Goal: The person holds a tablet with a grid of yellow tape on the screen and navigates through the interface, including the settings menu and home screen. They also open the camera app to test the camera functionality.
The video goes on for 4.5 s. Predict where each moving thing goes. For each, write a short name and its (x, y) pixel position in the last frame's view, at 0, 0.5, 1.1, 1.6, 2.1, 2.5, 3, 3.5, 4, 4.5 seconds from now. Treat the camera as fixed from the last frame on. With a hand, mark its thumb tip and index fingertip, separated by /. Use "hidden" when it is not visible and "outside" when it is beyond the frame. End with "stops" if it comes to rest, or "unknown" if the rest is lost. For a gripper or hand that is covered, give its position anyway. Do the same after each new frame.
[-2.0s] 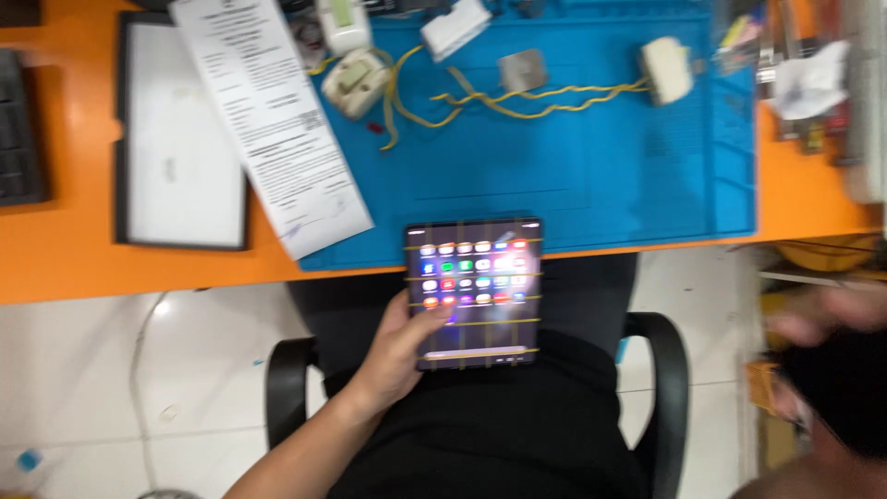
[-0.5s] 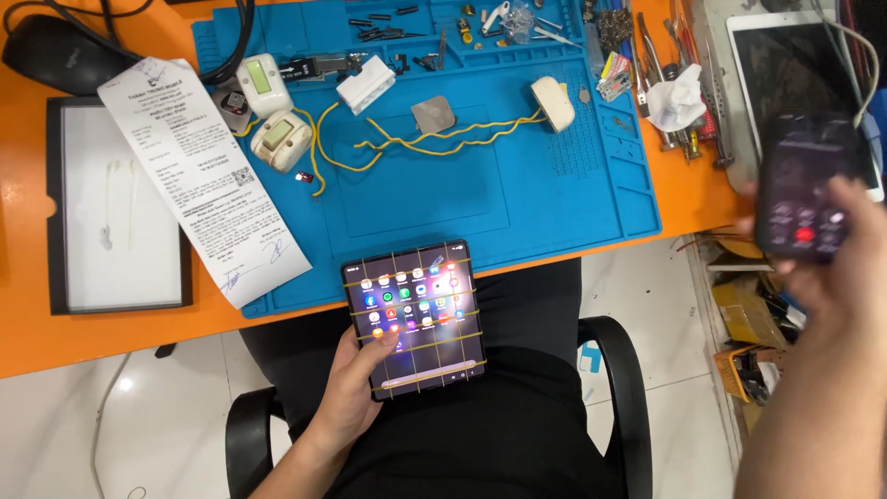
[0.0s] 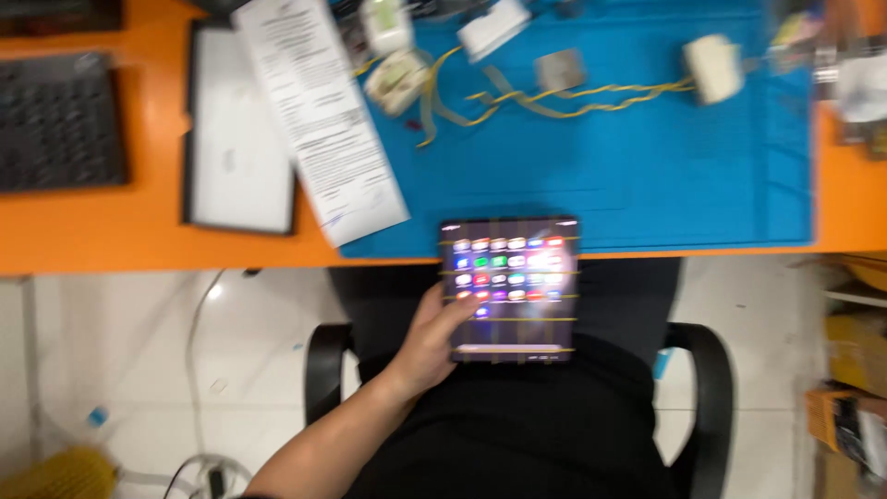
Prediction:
foldable tablet with yellow grid bands: (509, 290) (525, 280) (535, 288) (560, 306) outside hidden hidden hidden hidden hidden
left hand: (480, 288)/(486, 277) (445, 258)/(490, 257) (447, 274)/(495, 275) (463, 300)/(510, 259) (781, 492)/(871, 244) unknown

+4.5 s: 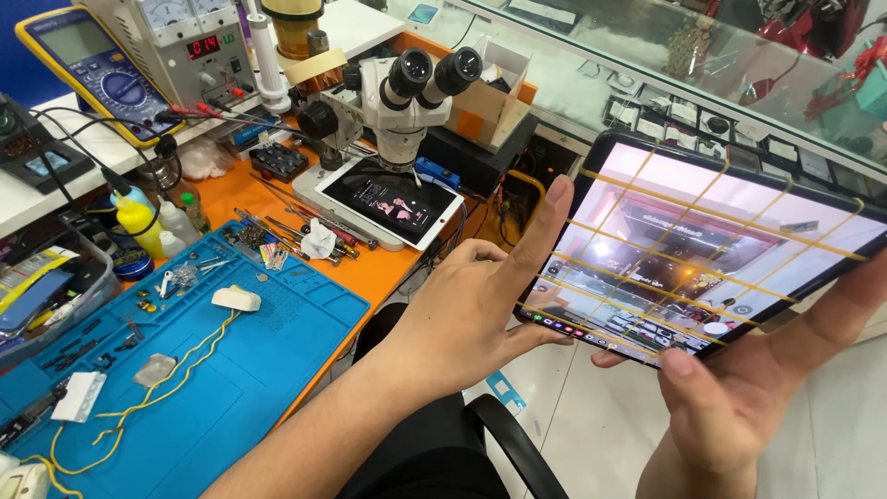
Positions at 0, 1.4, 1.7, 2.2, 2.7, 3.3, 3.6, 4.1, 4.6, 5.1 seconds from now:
foldable tablet with yellow grid bands: (690, 254) (633, 243) (603, 238) (633, 245) (633, 249) (630, 249) (632, 250) (632, 249) (437, 306) (260, 422)
left hand: (573, 340)/(554, 195) (548, 340)/(511, 193) (531, 336)/(488, 193) (534, 321)/(498, 193) (530, 331)/(494, 200) (530, 328)/(498, 199) (530, 330)/(499, 197) (530, 331)/(498, 199) (427, 405)/(346, 278) outside/(156, 449)
right hand: (676, 348)/(877, 274) (615, 341)/(785, 218) (580, 334)/(740, 216) (643, 323)/(792, 254) (611, 319)/(785, 259) (631, 328)/(793, 250) (644, 329)/(795, 252) (633, 332)/(798, 253) (477, 336)/(503, 237) (308, 415)/(301, 335)

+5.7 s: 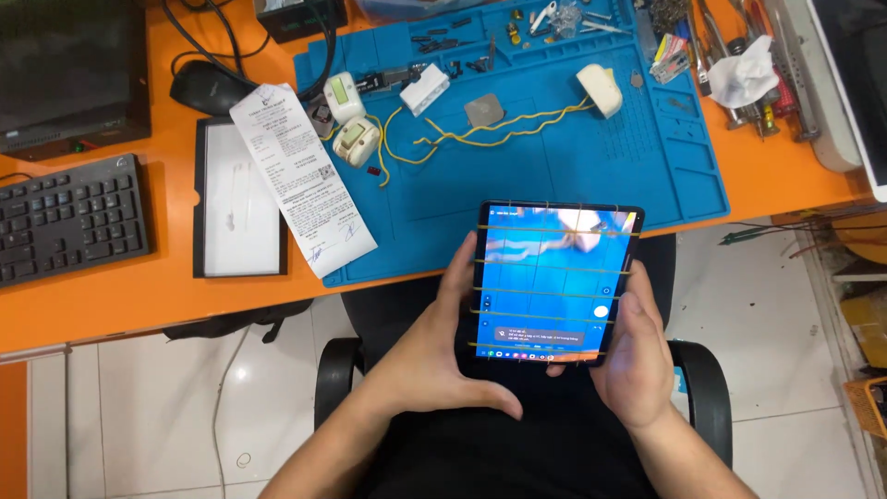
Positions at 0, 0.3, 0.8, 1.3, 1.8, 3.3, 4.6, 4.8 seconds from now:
foldable tablet with yellow grid bands: (552, 284) (523, 293) (514, 296) (506, 294) (501, 280) (484, 271) (490, 276) (503, 290)
left hand: (511, 398)/(469, 233) (435, 299)/(493, 272) (436, 311)/(484, 295) (417, 296)/(482, 298) (416, 275)/(466, 272) (404, 261)/(450, 246) (420, 265)/(478, 285) (440, 279)/(492, 297)
right hand: (627, 295)/(593, 258) (585, 303)/(559, 269) (547, 308)/(530, 263) (586, 307)/(560, 269) (564, 315)/(565, 274) (530, 327)/(534, 282) (520, 316)/(530, 272) (519, 309)/(545, 242)

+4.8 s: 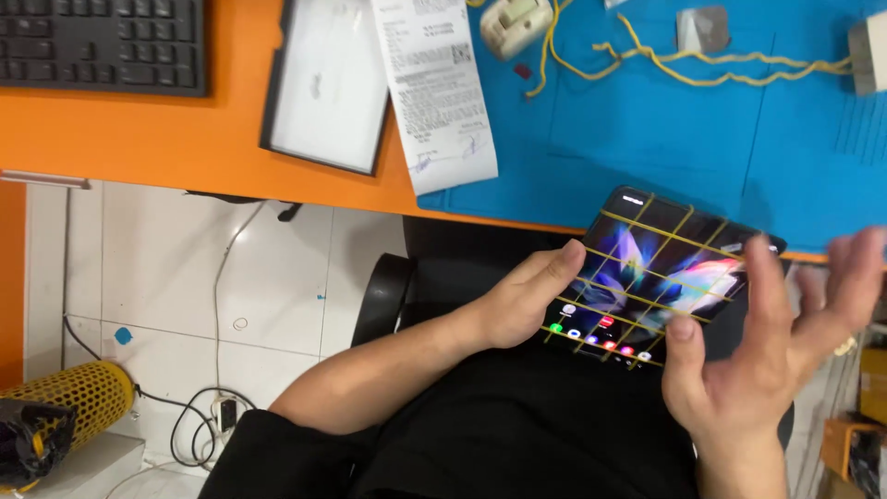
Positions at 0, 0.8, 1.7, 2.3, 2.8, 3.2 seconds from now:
foldable tablet with yellow grid bands: (654, 280) (651, 273) (650, 282) (649, 280) (640, 279) (611, 278)
left hand: (578, 243)/(624, 279) (561, 230)/(609, 251) (560, 235)/(608, 269) (555, 235)/(603, 255) (551, 237)/(582, 265) (529, 243)/(557, 252)
right hand: (682, 316)/(745, 242) (700, 326)/(714, 278) (757, 362)/(746, 276) (688, 342)/(704, 288) (689, 366)/(734, 274) (700, 359)/(731, 276)

